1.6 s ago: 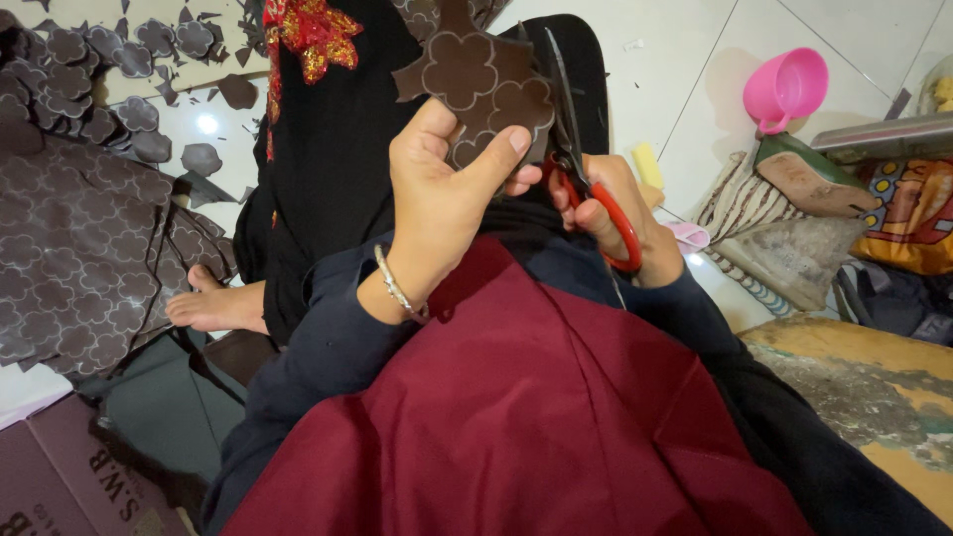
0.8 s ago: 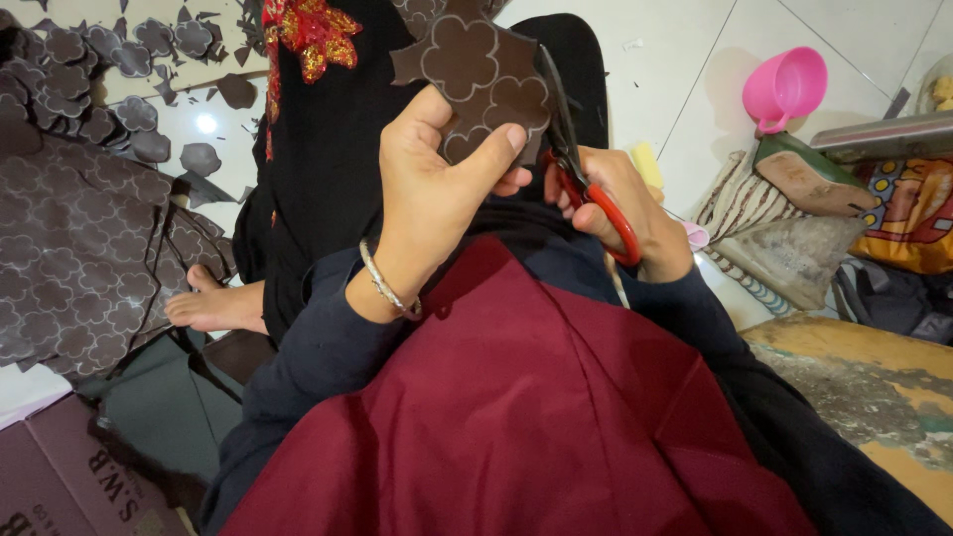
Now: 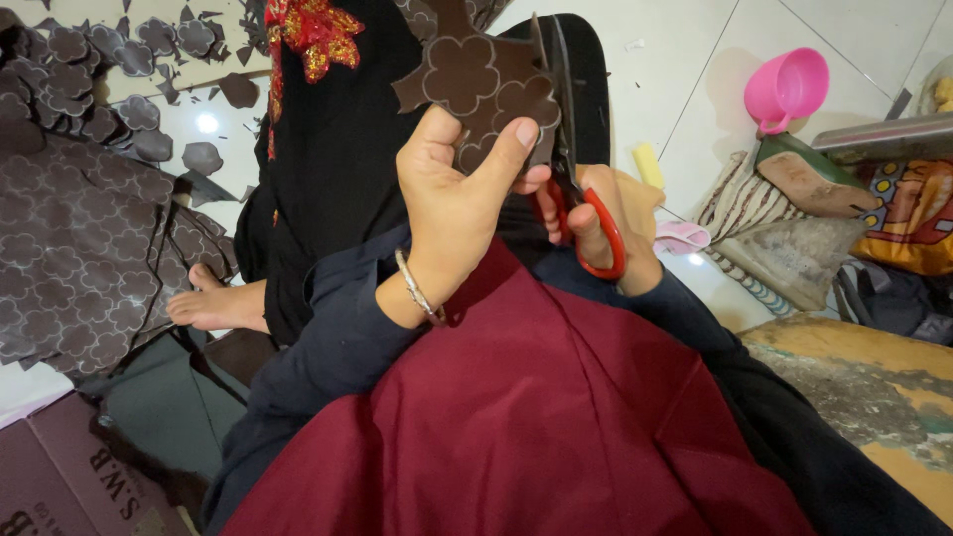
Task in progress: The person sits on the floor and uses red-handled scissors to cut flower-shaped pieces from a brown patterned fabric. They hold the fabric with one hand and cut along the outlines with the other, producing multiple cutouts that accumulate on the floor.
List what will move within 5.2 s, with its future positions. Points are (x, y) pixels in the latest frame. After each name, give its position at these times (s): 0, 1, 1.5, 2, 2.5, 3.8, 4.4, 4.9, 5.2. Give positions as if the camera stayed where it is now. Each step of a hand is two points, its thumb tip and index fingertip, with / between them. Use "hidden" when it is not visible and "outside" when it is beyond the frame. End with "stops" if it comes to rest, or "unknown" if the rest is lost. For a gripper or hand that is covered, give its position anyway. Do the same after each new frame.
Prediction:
red-handled scissors: (569, 171) (573, 159) (614, 133) (573, 113) (546, 151) (557, 176) (544, 179) (544, 171) (540, 163)
brown flower-patterned fabric piece: (479, 86) (473, 72) (529, 145) (495, 84) (451, 77) (447, 71) (464, 72) (472, 83) (472, 83)
left hand: (523, 126)/(509, 109) (501, 118)/(481, 80) (519, 177)/(526, 149) (515, 112)/(511, 107) (475, 97)/(478, 93) (473, 91)/(472, 84) (485, 101)/(480, 87) (493, 114)/(477, 50) (494, 116)/(474, 47)
right hand: (596, 224)/(556, 220) (588, 206)/(556, 202) (564, 168)/(561, 159) (537, 130)/(546, 125) (521, 181)/(530, 175) (555, 224)/(560, 192) (543, 221)/(546, 193) (542, 207)/(539, 185) (543, 201)/(536, 179)

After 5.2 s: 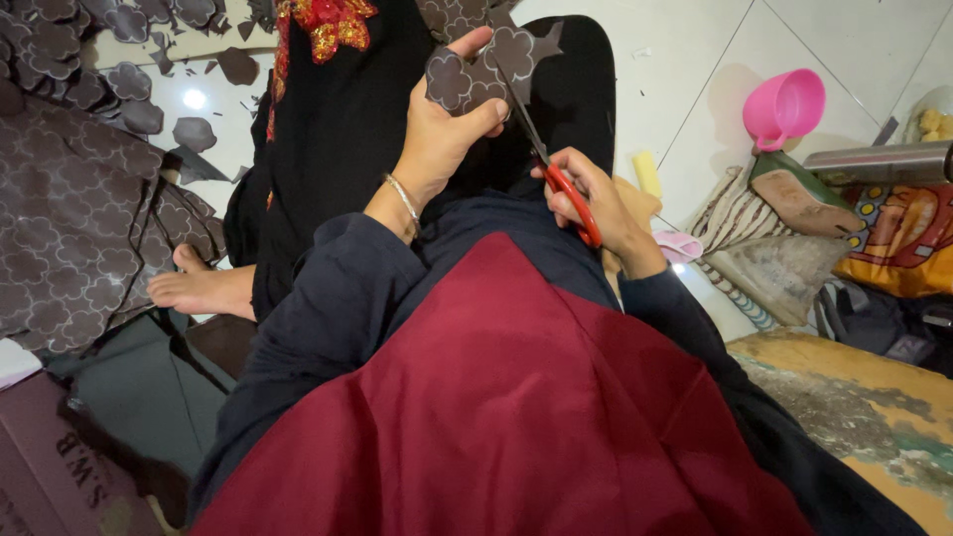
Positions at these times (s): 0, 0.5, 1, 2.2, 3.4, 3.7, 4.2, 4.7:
brown flower-patterned fabric piece: (482, 71) (481, 71) (481, 71) (479, 71) (476, 93) stops
left hand: (503, 107)/(486, 34) (504, 108)/(489, 29) (503, 108)/(489, 27) (504, 111)/(491, 24) (507, 116)/(495, 38) (507, 114)/(494, 35) (506, 115)/(485, 27) (507, 117)/(443, 2)
right hand: (546, 198)/(540, 175) (555, 184)/(544, 175) (556, 180)/(549, 174) (563, 174)/(559, 172) (566, 181)/(562, 185) (562, 180)/(564, 191) (560, 178)/(561, 195) (555, 174)/(552, 191)

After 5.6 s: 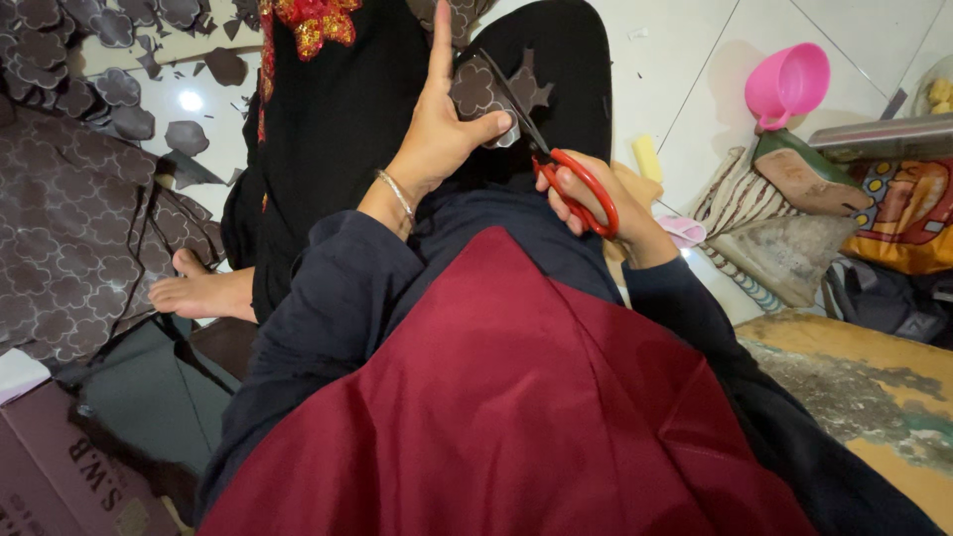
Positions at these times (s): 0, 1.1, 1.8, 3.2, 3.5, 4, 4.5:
red-handled scissors: (546, 153) (550, 147) (580, 175) (586, 187) (586, 184) (605, 162) (593, 192)
brown flower-patterned fabric piece: (481, 95) (470, 83) (492, 114) (493, 125) (494, 125) (498, 114) (499, 79)
left hand: (508, 122)/(441, 1) (507, 94)/(456, 13) (532, 130)/(458, 15) (539, 144)/(456, 11) (538, 145)/(458, 19) (525, 131)/(480, 63) (505, 112)/(490, 66)
right hand: (560, 165)/(545, 189) (561, 196)/(533, 159) (627, 262)/(549, 190) (639, 272)/(568, 215) (637, 274)/(567, 217) (647, 252)/(571, 185) (619, 272)/(578, 205)

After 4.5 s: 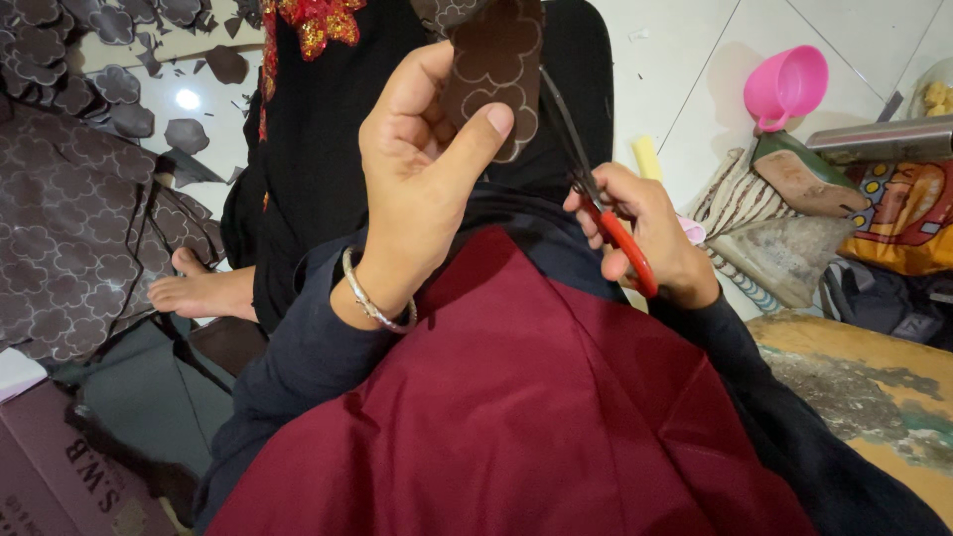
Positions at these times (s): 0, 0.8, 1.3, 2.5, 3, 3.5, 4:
brown flower-patterned fabric piece: (494, 82) (530, 114) (531, 116) (533, 120) (527, 135) (510, 108) (517, 121)
left hand: (501, 115)/(486, 68) (539, 145)/(484, 38) (539, 149)/(479, 30) (547, 145)/(495, 27) (532, 150)/(495, 44) (519, 125)/(487, 58) (530, 136)/(483, 26)
right hand: (616, 273)/(576, 206) (632, 286)/(564, 211) (650, 279)/(559, 207) (619, 252)/(581, 221) (628, 245)/(591, 213) (622, 254)/(565, 196) (615, 259)/(561, 208)

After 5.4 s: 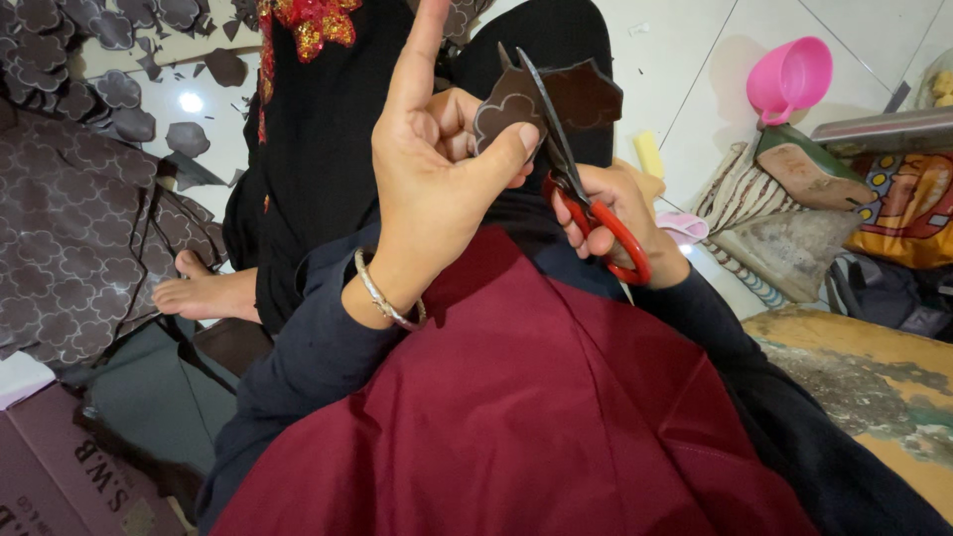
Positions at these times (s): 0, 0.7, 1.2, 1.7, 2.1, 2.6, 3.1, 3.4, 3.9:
brown flower-patterned fabric piece: (509, 118) (507, 108) (500, 116) (496, 119) (496, 107) (499, 109) (492, 100) (502, 102) (499, 104)
left hand: (525, 127)/(437, 7) (524, 119)/(445, 7) (525, 125)/outside (519, 135)/outside (512, 123)/(442, 3) (519, 128)/outside (512, 118)/outside (519, 123)/outside (516, 127)/outside

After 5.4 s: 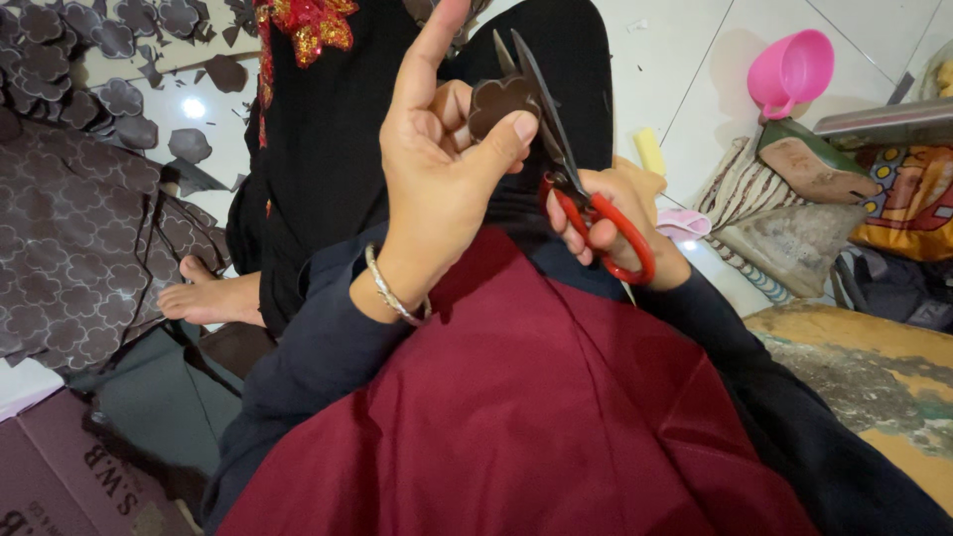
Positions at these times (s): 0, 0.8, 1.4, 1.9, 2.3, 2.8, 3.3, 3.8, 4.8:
red-handled scissors: (570, 176) (564, 177) (562, 178) (571, 183) (582, 180) (583, 177) (574, 170) (571, 168) (591, 140)
left hand: (525, 123)/(456, 15) (523, 113)/(462, 32) (527, 120)/(457, 40) (525, 126)/(445, 21) (517, 128)/(447, 4) (511, 124)/(447, 11) (507, 112)/(446, 7) (504, 113)/outside unknown
right hand: (610, 234)/(562, 224) (603, 236)/(554, 225) (595, 243)/(552, 226) (610, 236)/(565, 230) (634, 221)/(579, 234) (640, 211)/(585, 237) (632, 194)/(586, 231) (643, 182)/(577, 236) (602, 157)/(571, 183)

